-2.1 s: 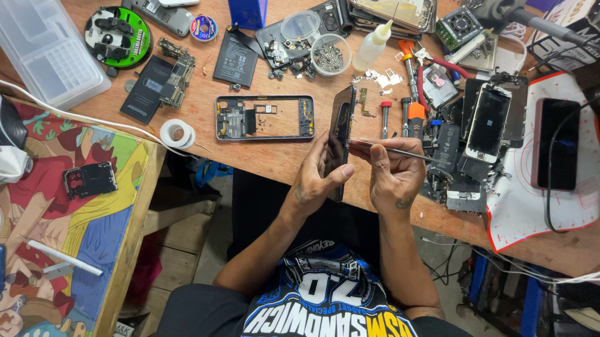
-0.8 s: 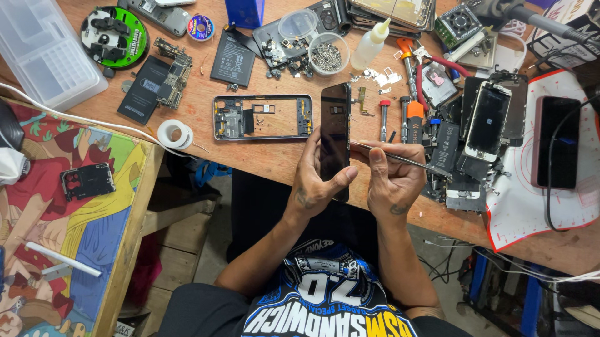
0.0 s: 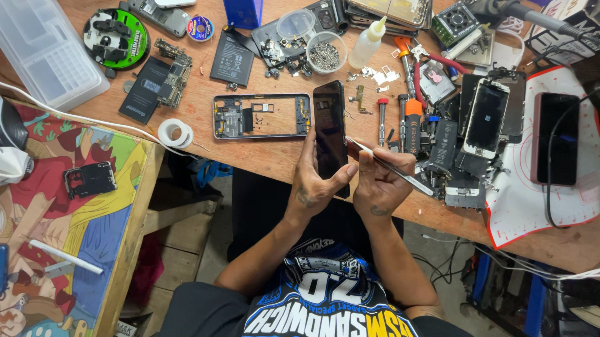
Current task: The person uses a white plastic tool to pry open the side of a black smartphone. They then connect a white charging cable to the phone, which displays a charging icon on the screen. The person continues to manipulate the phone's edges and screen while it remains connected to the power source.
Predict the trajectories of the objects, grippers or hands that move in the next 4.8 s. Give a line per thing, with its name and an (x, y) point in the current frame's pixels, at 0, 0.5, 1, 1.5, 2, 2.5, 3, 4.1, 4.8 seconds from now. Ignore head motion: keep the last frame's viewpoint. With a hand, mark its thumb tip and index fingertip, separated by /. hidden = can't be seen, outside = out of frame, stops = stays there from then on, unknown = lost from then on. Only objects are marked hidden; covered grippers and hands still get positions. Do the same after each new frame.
black smartphone: (331, 138) (332, 139) (329, 138) (332, 136) (323, 134) (257, 154) (232, 171) (380, 139) (395, 135)
shiny metal tweezers: (390, 168) (397, 150) (394, 154) (401, 155) (398, 139) (338, 135) (304, 143) (450, 152) hidden
left hand: (356, 168)/(327, 119) (351, 168)/(331, 123) (347, 170)/(328, 122) (356, 162)/(323, 116) (347, 159)/(313, 117) (294, 176)/(240, 146) (272, 190)/(208, 163) (404, 161)/(376, 120) (420, 159)/(392, 120)
right hand: (363, 155)/(380, 153) (372, 144)/(377, 141) (367, 154)/(370, 142) (371, 156)/(382, 145) (366, 143)/(368, 134) (306, 148)/(306, 136) (275, 163)/(272, 147) (410, 157)/(418, 139) (402, 168)/(411, 139)

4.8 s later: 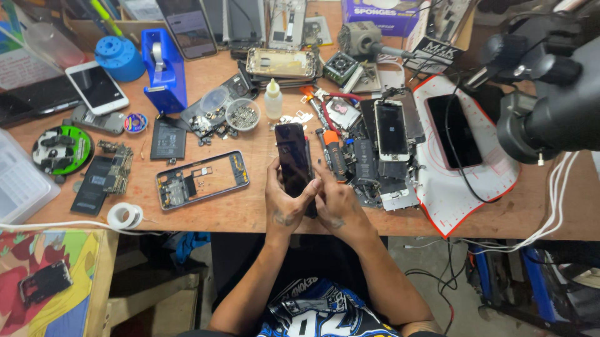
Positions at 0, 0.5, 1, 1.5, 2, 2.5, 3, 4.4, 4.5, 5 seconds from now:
black smartphone: (294, 167) (325, 143) (393, 65) outside outside outside outside outside outside outside
left hand: (319, 180)/(291, 155) (348, 163)/(323, 132) (426, 92)/(383, 52) outside (455, 14)/outside (445, 9)/outside (448, 6)/outside outside outside outside
right hand: (317, 192)/(317, 165) (338, 174)/(344, 171) (433, 57)/(440, 40) outside outside outside outside outside outside outside

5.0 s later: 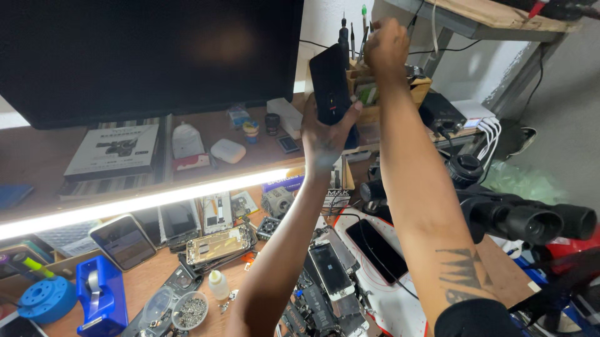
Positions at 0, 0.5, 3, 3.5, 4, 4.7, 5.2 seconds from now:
black smartphone: (333, 92) (334, 91) (311, 102) (309, 106) (268, 205) outside outside
left hand: (361, 104)/(337, 93) (359, 104)/(334, 94) (334, 114)/(309, 102) (335, 118)/(313, 108) (302, 229)/(268, 203) outside outside
right hand: (379, 33)/(378, 24) (373, 46)/(377, 38) unknown

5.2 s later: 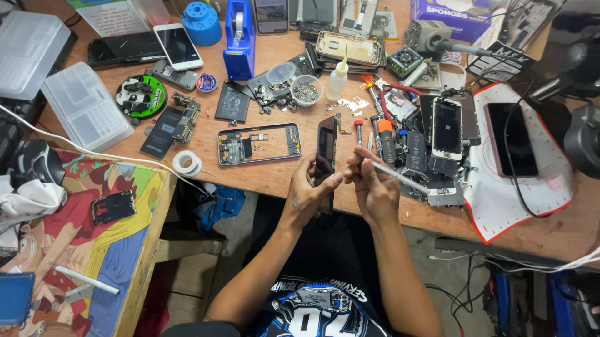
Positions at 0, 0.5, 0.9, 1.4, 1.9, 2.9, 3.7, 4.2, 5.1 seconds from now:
white pen-shaped pry tool: (394, 174) (382, 177) (380, 172) (380, 168) (383, 170) (382, 154) (379, 170) (379, 169) (363, 187)
left hand: (339, 178)/(330, 158) (340, 171)/(320, 150) (339, 170)/(316, 147) (341, 168)/(315, 144) (344, 168)/(312, 142) (344, 170)/(317, 141) (338, 169)/(316, 144) (337, 170)/(316, 144) (334, 168)/(324, 151)
right hand: (367, 165)/(357, 152) (348, 166)/(352, 160) (345, 163)/(348, 159) (346, 161)/(349, 157) (348, 162)/(351, 157) (351, 160)/(349, 156) (345, 164)/(348, 157) (344, 166)/(346, 158) (335, 167)/(340, 160)

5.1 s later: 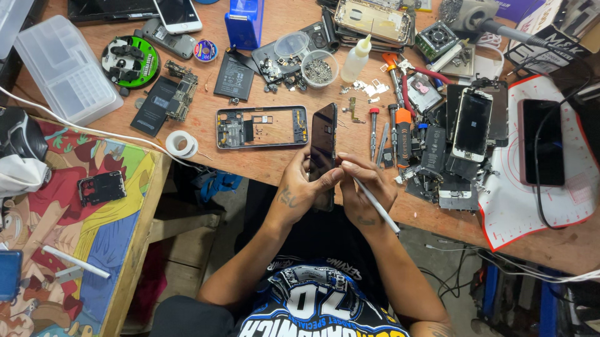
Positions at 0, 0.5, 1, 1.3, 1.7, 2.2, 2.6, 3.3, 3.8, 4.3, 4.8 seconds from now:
white pen-shaped pry tool: (371, 198) (377, 195) (378, 195) (380, 193) (380, 192) (381, 194) (385, 194) (380, 199) (371, 210) (376, 208) (375, 207)
left hand: (340, 172)/(330, 147) (340, 173)/(328, 145) (338, 173)/(324, 143) (337, 175)/(326, 143) (336, 176)/(329, 146) (338, 178)/(325, 143) (342, 179)/(319, 137) (344, 182)/(322, 138) (341, 179)/(333, 145) stops

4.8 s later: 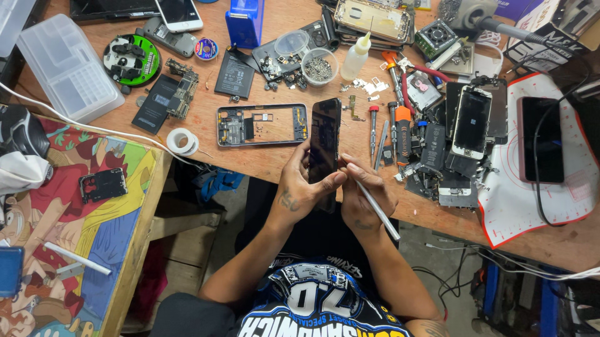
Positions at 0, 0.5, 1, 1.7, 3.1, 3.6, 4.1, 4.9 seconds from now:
black smartphone: (324, 150) (322, 150) (320, 149) (318, 152) (325, 159) (321, 158) (307, 147) (418, 178)
white pen-shaped pry tool: (373, 203) (378, 200) (380, 199) (388, 194) (389, 197) (393, 188) (360, 149) (365, 155)
left hand: (343, 176)/(329, 139) (344, 177)/(323, 134) (346, 182)/(314, 130) (345, 184)/(309, 132) (340, 189)/(328, 141) (335, 183)/(321, 138) (323, 169)/(310, 131) (427, 212)/(412, 158)
right hand: (343, 172)/(351, 169) (345, 175)/(354, 169) (347, 175)/(354, 170) (349, 176)/(358, 171) (349, 182)/(357, 175) (354, 178)/(358, 171) (344, 182)/(367, 139) (415, 211)/(429, 195)

